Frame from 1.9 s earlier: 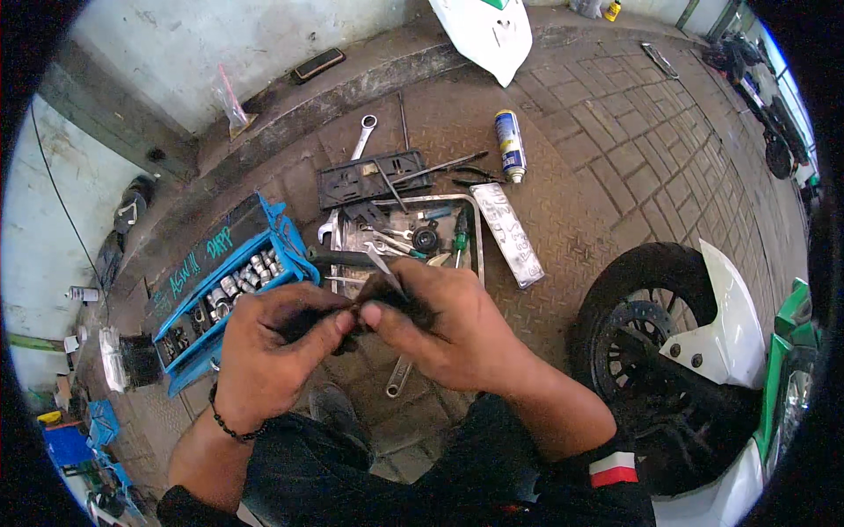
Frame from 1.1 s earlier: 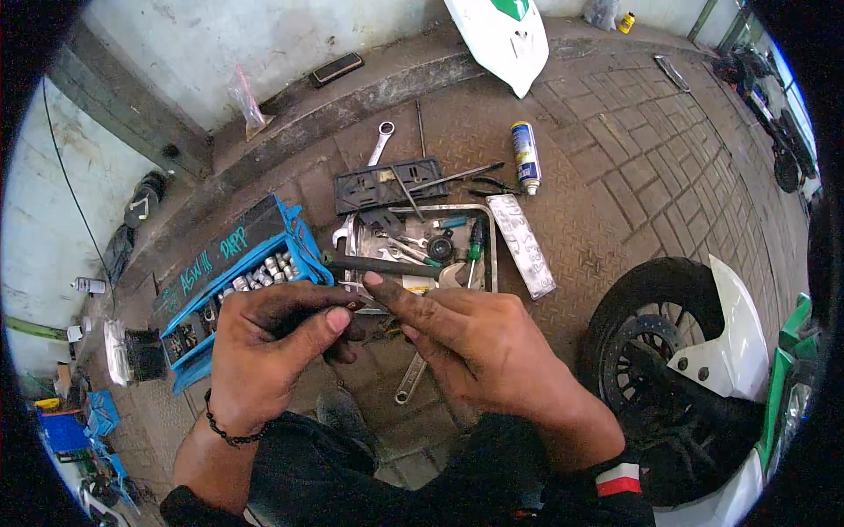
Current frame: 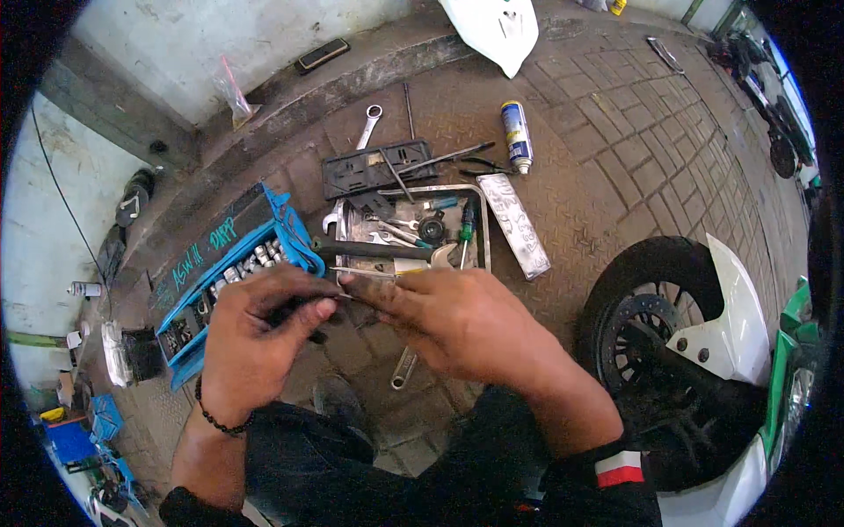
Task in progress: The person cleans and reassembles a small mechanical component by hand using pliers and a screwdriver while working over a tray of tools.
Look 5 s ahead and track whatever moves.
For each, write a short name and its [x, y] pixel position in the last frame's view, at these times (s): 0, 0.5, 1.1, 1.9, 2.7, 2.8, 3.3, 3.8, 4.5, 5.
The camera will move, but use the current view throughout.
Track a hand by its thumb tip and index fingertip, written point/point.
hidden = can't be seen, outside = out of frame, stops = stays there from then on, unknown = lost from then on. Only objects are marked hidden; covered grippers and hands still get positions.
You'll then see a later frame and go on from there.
small brass part: [338, 296] [311, 264] hidden hidden [327, 212] [328, 211] [326, 223] [323, 298] [308, 300] [304, 309]
long-nose pliers: [373, 314] [373, 314] [337, 309] hidden [441, 212] [446, 213] [491, 225] [438, 275] [398, 278] [395, 287]
small cutter with thin metal blade: [367, 304] hidden hidden [411, 316] stops
left hand: [329, 308]/[331, 298] [301, 276]/[297, 265] [242, 248]/[253, 246] [237, 249]/[240, 239] [323, 226]/[306, 225] [327, 226]/[309, 225] [313, 229]/[322, 210] [317, 287]/[309, 268] [306, 291]/[298, 282] [301, 299]/[295, 291]
right hand: [400, 319]/[368, 282] [434, 271]/[433, 262] [381, 314]/[377, 304] [383, 301]/[377, 268] [486, 283]/[489, 232] [485, 283]/[487, 233] [499, 279]/[504, 244] [490, 280]/[488, 257] [476, 274]/[482, 256] [477, 276]/[479, 259]

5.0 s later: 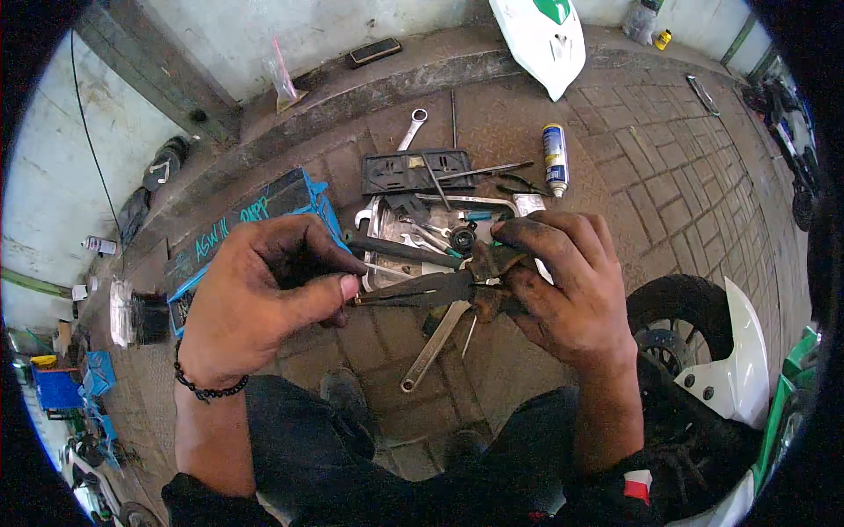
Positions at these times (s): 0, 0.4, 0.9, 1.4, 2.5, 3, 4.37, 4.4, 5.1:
small brass part: [357, 296] [351, 299] [334, 286] [329, 293] [315, 251] [322, 244] [324, 265] [326, 272] [343, 289]
long-nose pliers: [459, 286] [451, 288] [442, 273] [440, 281] [446, 256] [445, 254] [445, 267] [448, 271] [451, 287]
left hand: [358, 286]/[349, 278] [351, 289]/[344, 278] [329, 272]/[320, 262] [329, 278]/[320, 269] [303, 248]/[291, 239] [310, 247]/[295, 238] [311, 275]/[292, 262] [309, 284]/[290, 270] [330, 293]/[315, 293]
right hand: [519, 288]/[526, 272] [506, 280]/[500, 240] [503, 267]/[497, 231] [496, 272]/[484, 225] [506, 262]/[513, 230] [491, 297]/[490, 252] [502, 300]/[505, 264] [502, 303]/[504, 267] [500, 326]/[504, 289]

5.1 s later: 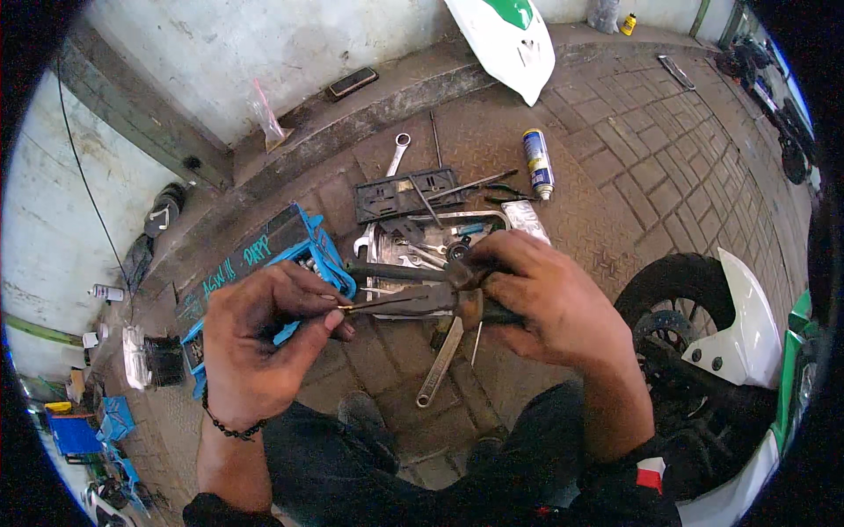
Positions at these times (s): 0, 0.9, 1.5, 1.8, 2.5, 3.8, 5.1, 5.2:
small brass part: [344, 308] [346, 319] [339, 317] [323, 289] [323, 291] [326, 302] [305, 276] [306, 279]
long-nose pliers: [444, 298] [440, 313] [444, 325] [445, 278] [442, 274] [430, 287] [402, 283] [402, 281]
left hand: [334, 313]/[321, 314] [336, 323]/[329, 324] [328, 322]/[312, 326] [313, 292]/[298, 274] [304, 287]/[311, 283] [323, 288]/[323, 259] [297, 264]/[283, 240] [300, 269]/[288, 245]
right hand: [495, 328]/[493, 293] [480, 340]/[480, 310] [471, 355]/[470, 335] [468, 319]/[464, 293] [499, 271]/[494, 235] [486, 290]/[474, 270] [441, 324]/[440, 295] [446, 312]/[447, 288]

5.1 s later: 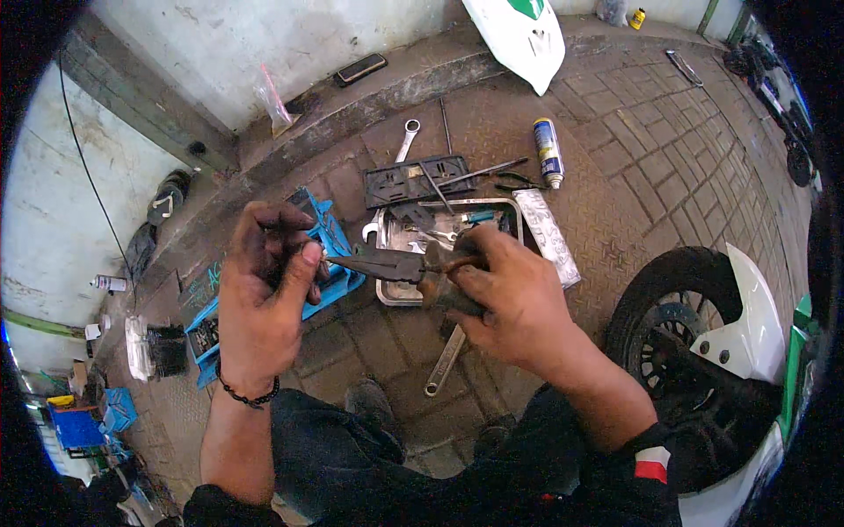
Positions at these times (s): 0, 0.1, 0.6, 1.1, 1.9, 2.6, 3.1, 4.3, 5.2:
small brass part: [323, 258] [324, 262] [321, 257] [320, 257] hidden hidden hidden hidden [406, 244]
long-nose pliers: [417, 267] [418, 272] [405, 275] [390, 273] [448, 275] [484, 250] [499, 230] stops
small cutter with thin metal blade: [446, 327] [446, 327] [446, 327] [446, 327] [446, 327] [446, 327] [446, 327] [448, 306] [439, 253]
left hand: [315, 246]/[301, 220] [318, 251]/[305, 226] [314, 248]/[309, 239] [315, 251]/[307, 246] [301, 241]/[292, 216] [269, 267]/[257, 253] [332, 280]/[311, 269] [387, 239]/[381, 234] [400, 247]/[397, 239]
right hand: [460, 309]/[460, 278] [465, 297]/[467, 272] [458, 285]/[461, 250] [450, 283]/[457, 264] [459, 289]/[443, 250] [470, 277]/[479, 264] [454, 267]/[460, 259] [453, 308]/[450, 301] [455, 269]/[427, 229]

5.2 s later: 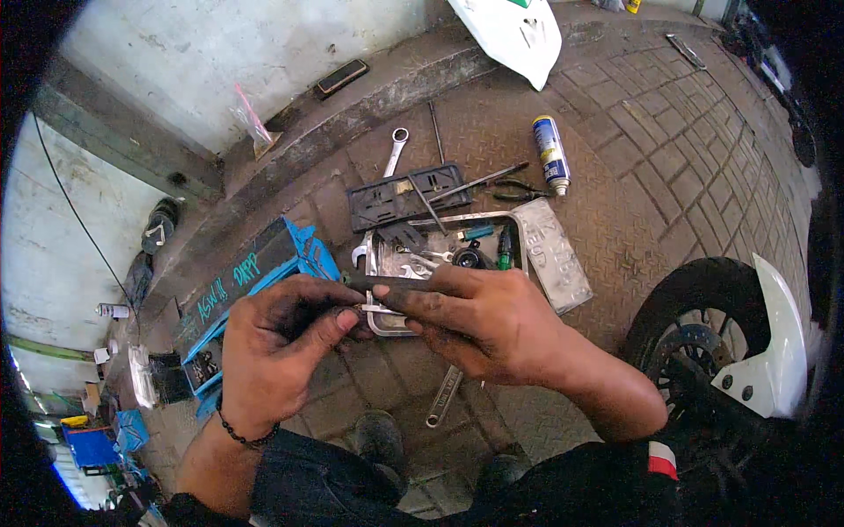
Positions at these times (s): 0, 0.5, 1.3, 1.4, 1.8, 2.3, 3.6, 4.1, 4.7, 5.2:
small brass part: [359, 308] [364, 313] [364, 317] [365, 319] [375, 337] [377, 358] [360, 318] [364, 333] [373, 334] [381, 350]
small cutter with thin metal blade: [402, 316] [404, 320] [403, 321] [404, 319] [411, 322] [407, 334] [396, 334] hidden hidden [410, 352]
left hand: [350, 315]/[349, 302] [355, 321]/[360, 308] [357, 327]/[360, 310] [359, 329]/[361, 310] [358, 351]/[348, 329] [362, 365]/[352, 348] [350, 326]/[346, 320] [359, 334]/[355, 335] [367, 335]/[359, 344] [379, 353]/[367, 354]
right hand: [424, 334]/[383, 290] [424, 336]/[385, 302] [422, 337]/[383, 310] [423, 332]/[383, 302] [420, 346]/[397, 316] [400, 371]/[392, 344] [434, 349]/[377, 296] [431, 354]/[369, 310] [446, 342]/[399, 303] [443, 366]/[392, 333]

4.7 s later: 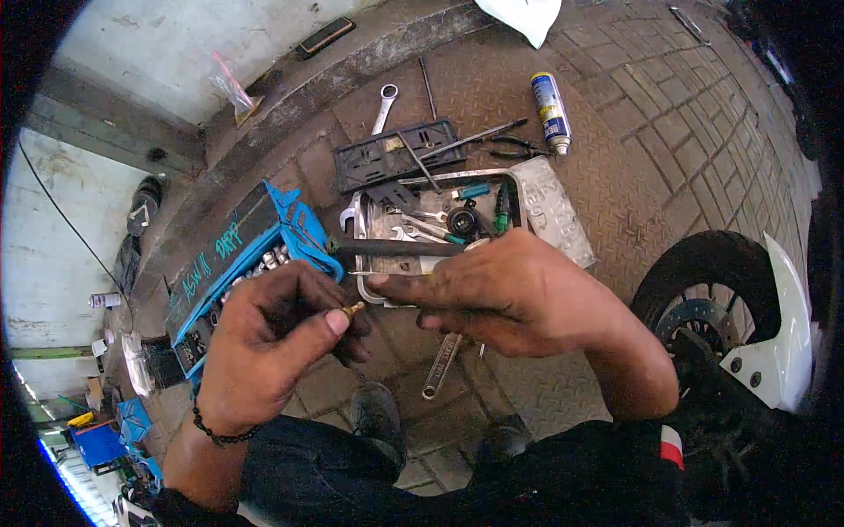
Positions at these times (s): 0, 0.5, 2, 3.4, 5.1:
small brass part: [355, 308] [366, 327] [358, 314] [363, 316] [368, 307]
small cutter with thin metal blade: hidden [399, 329] [398, 312] [391, 318] [415, 253]
left hand: [347, 310]/[339, 321] [363, 332]/[350, 332] [346, 323]/[325, 335] [348, 327]/[335, 332] [363, 316]/[359, 318]
right hand: [443, 315]/[385, 270] [439, 342]/[378, 306] [451, 329]/[386, 287] [405, 334]/[382, 311] [407, 274]/[402, 260]

